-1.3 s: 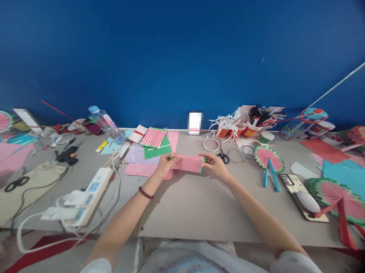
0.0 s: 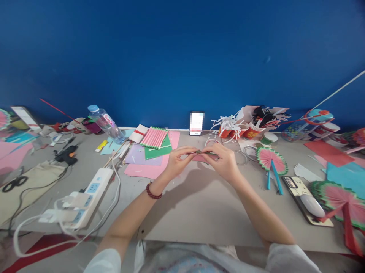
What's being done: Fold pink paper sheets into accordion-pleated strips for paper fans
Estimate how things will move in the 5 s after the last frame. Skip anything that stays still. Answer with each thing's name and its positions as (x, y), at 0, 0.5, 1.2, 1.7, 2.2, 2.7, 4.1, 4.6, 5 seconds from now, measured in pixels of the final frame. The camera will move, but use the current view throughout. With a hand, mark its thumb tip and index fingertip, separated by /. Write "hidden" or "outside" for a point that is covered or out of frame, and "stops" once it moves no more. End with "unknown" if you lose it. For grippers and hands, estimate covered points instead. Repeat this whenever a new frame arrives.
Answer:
pink paper sheet with green edges: (198, 158) (199, 158) (200, 161) (200, 162) (200, 168) (199, 172) (193, 162) stops
left hand: (196, 153)/(199, 152) (194, 153)/(198, 151) (196, 155)/(199, 153) (195, 155)/(199, 153) (200, 155)/(200, 153) (202, 158)/(201, 159) (192, 157)/(194, 156) (187, 157)/(186, 157) (185, 157)/(185, 155)
right hand: (202, 153)/(200, 154) (203, 154)/(199, 155) (203, 153)/(200, 156) (203, 153)/(202, 155) (201, 150)/(201, 150) (202, 150)/(203, 152) (203, 145)/(203, 136) (203, 153)/(203, 154) (203, 152)/(204, 154)

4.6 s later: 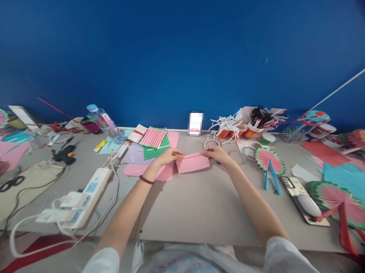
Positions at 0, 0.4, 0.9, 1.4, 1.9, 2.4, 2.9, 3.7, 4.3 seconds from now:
pink paper sheet with green edges: (193, 162) (192, 161) (192, 161) (192, 160) (193, 158) (193, 158) (192, 147) (191, 151) (191, 151)
left hand: (185, 157)/(185, 157) (184, 157)/(184, 155) (185, 155)/(184, 155) (184, 154)/(184, 151) (183, 152)/(184, 150) (182, 152)/(184, 151) (180, 149)/(182, 150) (180, 154)/(182, 156) (181, 155)/(182, 156)

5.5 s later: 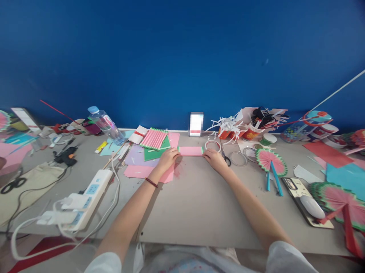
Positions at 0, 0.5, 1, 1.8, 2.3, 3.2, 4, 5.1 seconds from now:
pink paper sheet with green edges: (191, 152) (191, 152) (191, 151) (191, 151) (191, 151) (192, 151) (200, 157) (201, 163)
right hand: (204, 155)/(202, 157) (204, 155)/(203, 157) (205, 156)/(204, 158) (204, 164)/(201, 156) (202, 164)/(200, 157) (205, 155)/(200, 153) (205, 151)/(202, 151) (205, 156)/(203, 158)

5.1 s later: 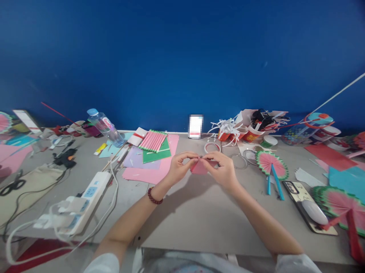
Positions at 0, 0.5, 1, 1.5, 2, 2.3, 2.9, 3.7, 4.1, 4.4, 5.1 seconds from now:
pink paper sheet with green edges: (200, 167) (200, 171) (199, 177) (201, 174) (199, 178) (198, 178) (200, 174) (202, 172) stops
left hand: (197, 159)/(198, 159) (199, 162)/(198, 161) (199, 160)/(198, 160) (203, 163)/(204, 163) (201, 162)/(202, 167) (202, 162)/(202, 165) (202, 163)/(200, 170) (202, 165)/(202, 170) (199, 164)/(197, 172) (197, 167)/(197, 174) (197, 165)/(197, 170)

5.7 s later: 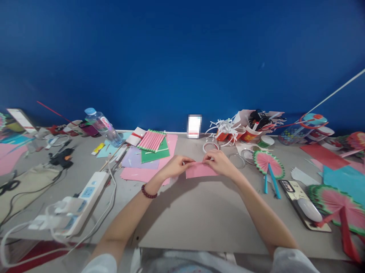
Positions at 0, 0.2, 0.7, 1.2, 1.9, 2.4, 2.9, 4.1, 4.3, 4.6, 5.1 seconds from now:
pink paper sheet with green edges: (200, 170) (200, 170) (199, 172) (197, 170) (196, 163) (195, 163) (193, 161) stops
left hand: (196, 164)/(198, 166) (195, 163)/(195, 167) (196, 163)/(197, 166) (193, 160)/(192, 164) (186, 155)/(184, 158) (186, 154)/(183, 159) (181, 149)/(184, 148) (187, 149)/(190, 150) (182, 146)/(186, 148) (181, 147)/(184, 147) (184, 154)/(183, 155)
right hand: (205, 160)/(204, 165) (205, 160)/(204, 165) (200, 163)/(200, 166) (199, 162)/(198, 164) (207, 158)/(205, 160) (208, 156)/(207, 160) (207, 156)/(203, 157) (203, 156)/(201, 150) (204, 159)/(201, 158) (205, 156)/(203, 157) (204, 156)/(206, 158)

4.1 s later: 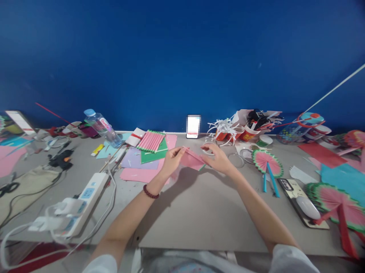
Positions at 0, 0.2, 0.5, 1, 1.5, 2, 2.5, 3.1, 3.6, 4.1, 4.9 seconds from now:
left hand: (186, 149)/(189, 150) (182, 146)/(185, 148) (181, 147)/(183, 148) (183, 154)/(183, 155) (185, 157)/(183, 157) (182, 157)/(183, 156) (180, 152)/(180, 155) (180, 158)/(181, 162) stops
right hand: (202, 156)/(201, 150) (203, 159)/(200, 157) (205, 156)/(202, 157) (204, 156)/(205, 158) (204, 154)/(204, 156) (204, 154)/(204, 155) (205, 156)/(200, 153) (201, 159)/(201, 162) stops

